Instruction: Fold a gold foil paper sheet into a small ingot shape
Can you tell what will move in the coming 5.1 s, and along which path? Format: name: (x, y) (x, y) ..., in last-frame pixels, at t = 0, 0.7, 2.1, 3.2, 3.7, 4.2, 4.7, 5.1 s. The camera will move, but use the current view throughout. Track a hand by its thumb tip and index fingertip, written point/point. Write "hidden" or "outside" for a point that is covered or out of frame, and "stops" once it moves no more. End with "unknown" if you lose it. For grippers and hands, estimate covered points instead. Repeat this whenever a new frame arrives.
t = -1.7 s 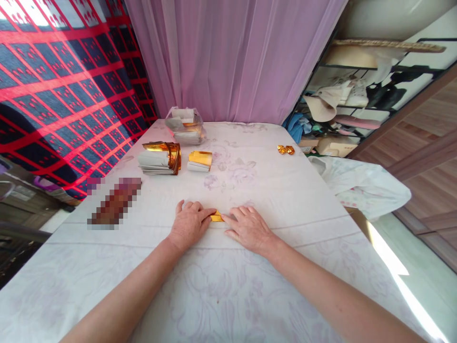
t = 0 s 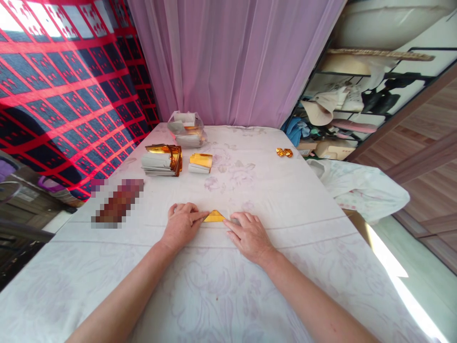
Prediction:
gold foil paper sheet: (215, 217) (217, 217) (228, 221) (222, 219) stops
left hand: (201, 217)/(209, 214) (214, 217)/(211, 216) (220, 219)/(223, 223) (217, 221)/(216, 223) (219, 220)/(221, 220) (219, 220)/(221, 220) (215, 221)/(221, 219) (216, 225)/(221, 220)
right hand: (228, 232)/(223, 223) (227, 232)/(224, 223) (242, 222)/(230, 216) (229, 232)/(223, 233) (228, 234)/(224, 233) (228, 229)/(226, 233) (227, 224)/(226, 227) (226, 222)/(227, 227)

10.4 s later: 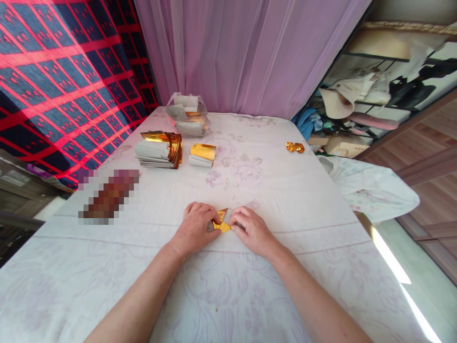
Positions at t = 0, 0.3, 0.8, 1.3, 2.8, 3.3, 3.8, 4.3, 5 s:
left hand: (217, 230)/(219, 225) (223, 230)/(218, 225) (216, 230)/(219, 226) (217, 230)/(219, 225) (219, 226)/(219, 221) (214, 218)/(218, 217) (217, 221)/(221, 219) (219, 224)/(220, 222) (220, 224)/(221, 220)
right hand: (236, 225)/(231, 228) (229, 226)/(229, 226) (239, 226)/(232, 225) (248, 220)/(235, 214) (239, 218)/(229, 215) (233, 227)/(226, 228) (233, 227)/(225, 227) (232, 223)/(229, 225) (230, 217)/(227, 220)

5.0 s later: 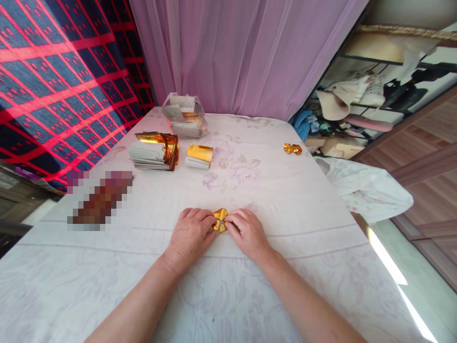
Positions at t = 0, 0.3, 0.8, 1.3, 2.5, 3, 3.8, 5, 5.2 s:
right hand: (227, 221)/(224, 223) (227, 221)/(224, 224) (226, 221)/(223, 224) (226, 221)/(223, 223) (226, 222)/(224, 223) (228, 222)/(224, 222) (227, 223)/(225, 223) (223, 230)/(224, 223) (222, 233)/(224, 223)

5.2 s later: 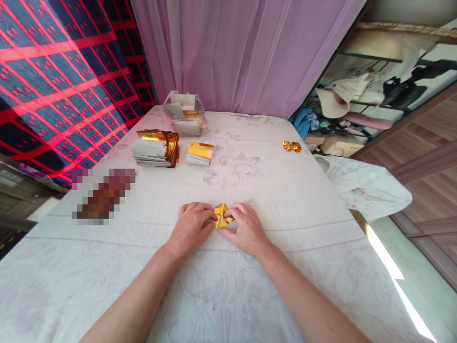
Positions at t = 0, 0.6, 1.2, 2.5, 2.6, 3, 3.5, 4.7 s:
left hand: (211, 221)/(216, 221) (219, 222)/(219, 218) (218, 223)/(219, 216) (211, 212)/(211, 215) (212, 212)/(211, 215) (214, 210)/(210, 216) (214, 210)/(209, 215) (214, 209)/(219, 206)
right hand: (223, 227)/(224, 218) (229, 225)/(224, 218) (230, 219)/(224, 219) (232, 213)/(234, 218) (232, 213)/(234, 218) (233, 213)/(234, 218) (234, 213)/(231, 213) (226, 211)/(225, 210)

